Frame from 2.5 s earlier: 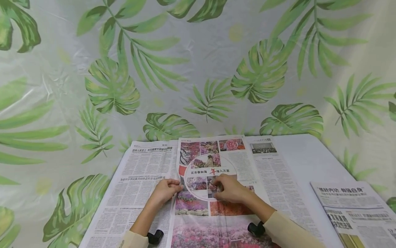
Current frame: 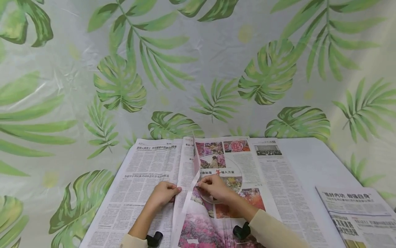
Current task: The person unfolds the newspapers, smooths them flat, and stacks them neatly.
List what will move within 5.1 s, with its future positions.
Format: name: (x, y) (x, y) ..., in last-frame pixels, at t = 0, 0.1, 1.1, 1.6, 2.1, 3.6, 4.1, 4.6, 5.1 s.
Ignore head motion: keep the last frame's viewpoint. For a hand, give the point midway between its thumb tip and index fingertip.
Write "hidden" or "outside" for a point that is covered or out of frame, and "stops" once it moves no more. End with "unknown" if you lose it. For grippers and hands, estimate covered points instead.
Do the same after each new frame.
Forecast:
newspaper with pink photo pages: (223, 193) (223, 193) (222, 194) (225, 194) (231, 194) stops
left hand: (184, 190) (184, 190) (183, 191) (183, 191) (174, 189) (142, 191) (142, 191) stops
right hand: (201, 184) (204, 182) (239, 171) (256, 171) (278, 169) (324, 186) (327, 187) stops

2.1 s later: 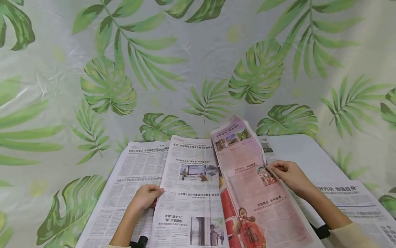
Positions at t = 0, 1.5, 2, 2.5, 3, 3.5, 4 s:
left hand: (167, 191) (135, 194) (135, 195) stops
right hand: (269, 167) (313, 181) (316, 181) (315, 183) (317, 183) (315, 186) (315, 187)

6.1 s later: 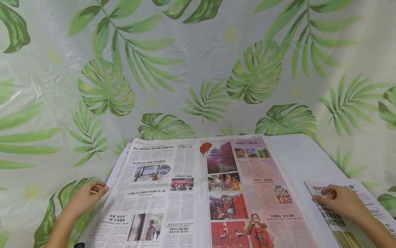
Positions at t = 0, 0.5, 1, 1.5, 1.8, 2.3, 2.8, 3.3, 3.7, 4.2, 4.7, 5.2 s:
white newspaper with blue stripe: (353, 215) (352, 213) (348, 213) (328, 212) (308, 207) (277, 200) (262, 197) (260, 198) (260, 198) (261, 197) (255, 194) (239, 190)
left hand: (113, 186) (126, 180) (144, 179) (152, 180) (160, 178) (178, 180) (196, 182) (207, 182) (220, 187) (235, 189) (232, 186) (218, 182)
right hand: (318, 194) (316, 200) (311, 193) (295, 182) (279, 176) (253, 173) (238, 173) (257, 174) (276, 178) (281, 184) (274, 185) (258, 184)

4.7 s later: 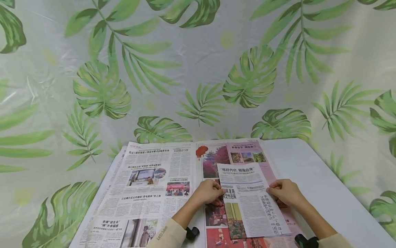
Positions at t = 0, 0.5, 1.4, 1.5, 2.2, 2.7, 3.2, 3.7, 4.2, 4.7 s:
white newspaper with blue stripe: (251, 198) (235, 194) (210, 182) (209, 182) stops
left hand: (228, 190) (214, 186) (190, 175) (189, 174) (189, 173) (208, 187) (226, 203) (224, 202) (222, 200) (223, 193)
right hand: (270, 189) (254, 187) (239, 195) (237, 195) (232, 193) (232, 192) (230, 191) (235, 195) (230, 201) (232, 200)

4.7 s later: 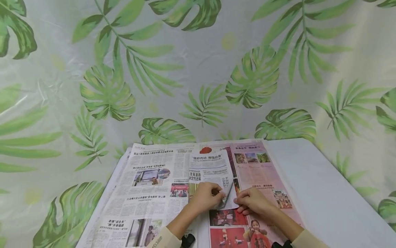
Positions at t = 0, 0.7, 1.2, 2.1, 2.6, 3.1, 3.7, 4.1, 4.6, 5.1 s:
white newspaper with blue stripe: (211, 180) (216, 179) (216, 179) (207, 177) (205, 177) stops
left hand: (227, 193) (209, 183) (191, 184) (170, 187) (163, 189) (159, 195) (160, 202) (161, 197) (165, 181) (168, 169)
right hand: (236, 200) (241, 199) (244, 199) (250, 198) (252, 197) (252, 196) (252, 195) (252, 190) (248, 177) (242, 166)

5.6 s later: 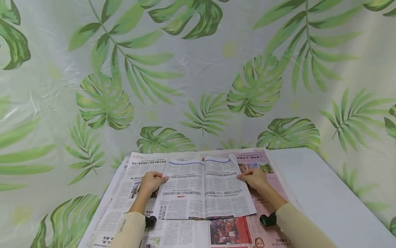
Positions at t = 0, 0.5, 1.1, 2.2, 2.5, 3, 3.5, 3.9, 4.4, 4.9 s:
white newspaper with blue stripe: (204, 187) (204, 185) (205, 181) (204, 177) (205, 177) (205, 179) (207, 185) (206, 193) (206, 201) (207, 205)
left hand: (169, 176) (168, 175) (168, 171) (162, 165) (161, 166) (156, 171) (152, 183) (149, 196) (147, 213) (150, 221)
right hand: (241, 176) (244, 176) (248, 170) (250, 163) (253, 163) (259, 167) (268, 179) (275, 193) (278, 208) (277, 221)

